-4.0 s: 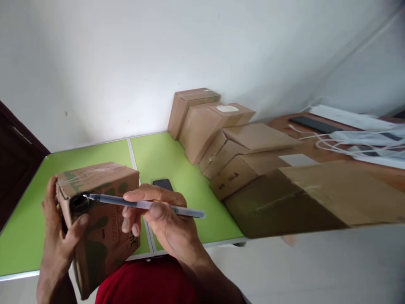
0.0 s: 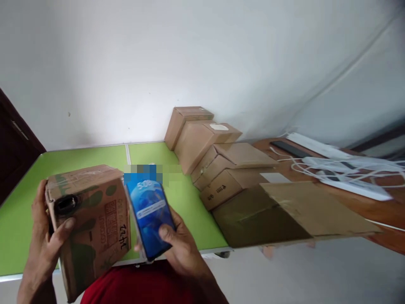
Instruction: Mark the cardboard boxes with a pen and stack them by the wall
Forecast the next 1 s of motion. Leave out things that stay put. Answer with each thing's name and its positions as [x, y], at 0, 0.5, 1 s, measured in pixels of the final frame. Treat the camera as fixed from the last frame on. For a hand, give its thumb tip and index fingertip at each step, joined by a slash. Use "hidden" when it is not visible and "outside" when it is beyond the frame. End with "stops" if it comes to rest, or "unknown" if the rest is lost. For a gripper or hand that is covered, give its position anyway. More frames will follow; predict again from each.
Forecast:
smartphone: [151, 215] [168, 209] [166, 216]
right hand: [156, 224]/[140, 200] [167, 209]/[172, 214] [169, 213]/[170, 212]

